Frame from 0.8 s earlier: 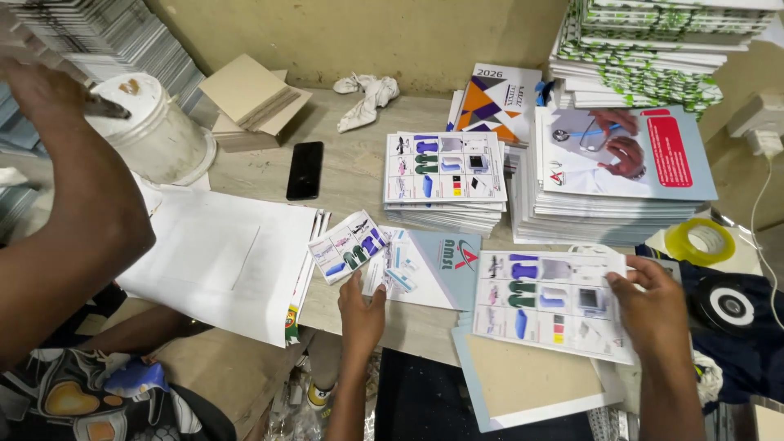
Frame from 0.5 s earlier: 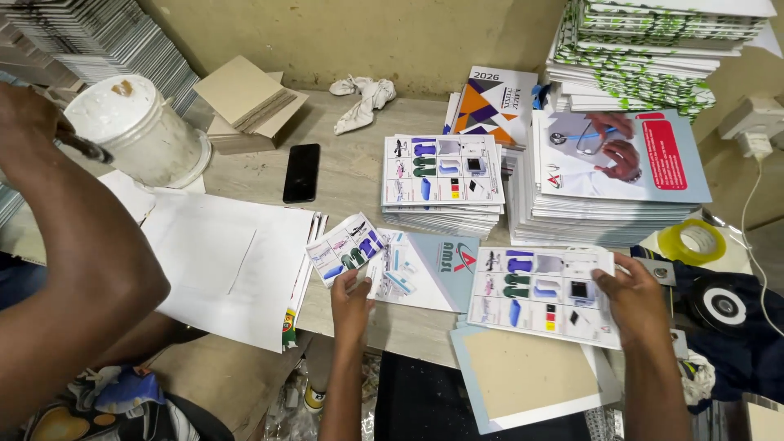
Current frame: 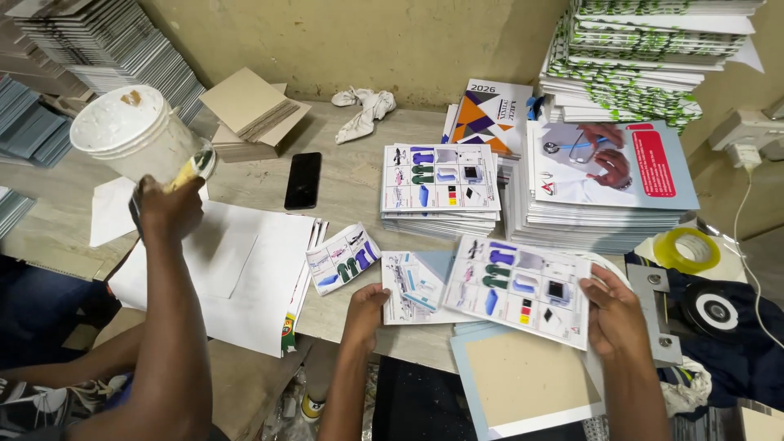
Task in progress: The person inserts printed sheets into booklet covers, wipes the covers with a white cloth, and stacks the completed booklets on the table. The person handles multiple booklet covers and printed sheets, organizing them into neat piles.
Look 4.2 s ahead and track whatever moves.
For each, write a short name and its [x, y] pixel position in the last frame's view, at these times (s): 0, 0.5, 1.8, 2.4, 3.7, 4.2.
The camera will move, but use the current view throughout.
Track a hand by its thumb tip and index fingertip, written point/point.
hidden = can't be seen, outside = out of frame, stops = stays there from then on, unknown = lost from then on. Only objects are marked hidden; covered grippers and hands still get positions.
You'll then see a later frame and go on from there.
booklet with medical product pictures: [519, 290] [572, 300] hidden hidden hidden hidden
blue and white AMSL booklet: [424, 288] [434, 291] [424, 197] [446, 171] [446, 178] [447, 179]
left hand: [390, 292]/[397, 288] [381, 317]/[387, 307] [349, 195]/[364, 187] [410, 147]/[391, 163] [414, 142]/[413, 168] [398, 164]/[391, 149]
right hand: [585, 286]/[588, 268] [635, 320]/[639, 294] [459, 177]/[464, 167] [471, 170]/[504, 156] [470, 171]/[475, 188] [467, 174]/[474, 180]

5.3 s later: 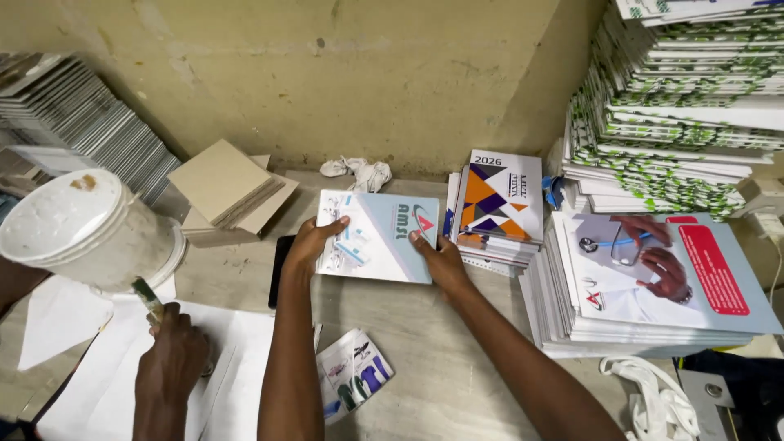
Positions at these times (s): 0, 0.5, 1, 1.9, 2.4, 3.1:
blue and white AMSL booklet: [377, 236] [393, 223] stops
folded printed product sheet: [350, 374] [350, 374] [354, 369] outside outside outside
left hand: [353, 215]/[341, 215] [366, 209]/[337, 210] [350, 337]/[358, 317] outside outside outside
right hand: [409, 230]/[424, 233] [439, 233]/[431, 245] [597, 417]/[587, 411] outside outside outside

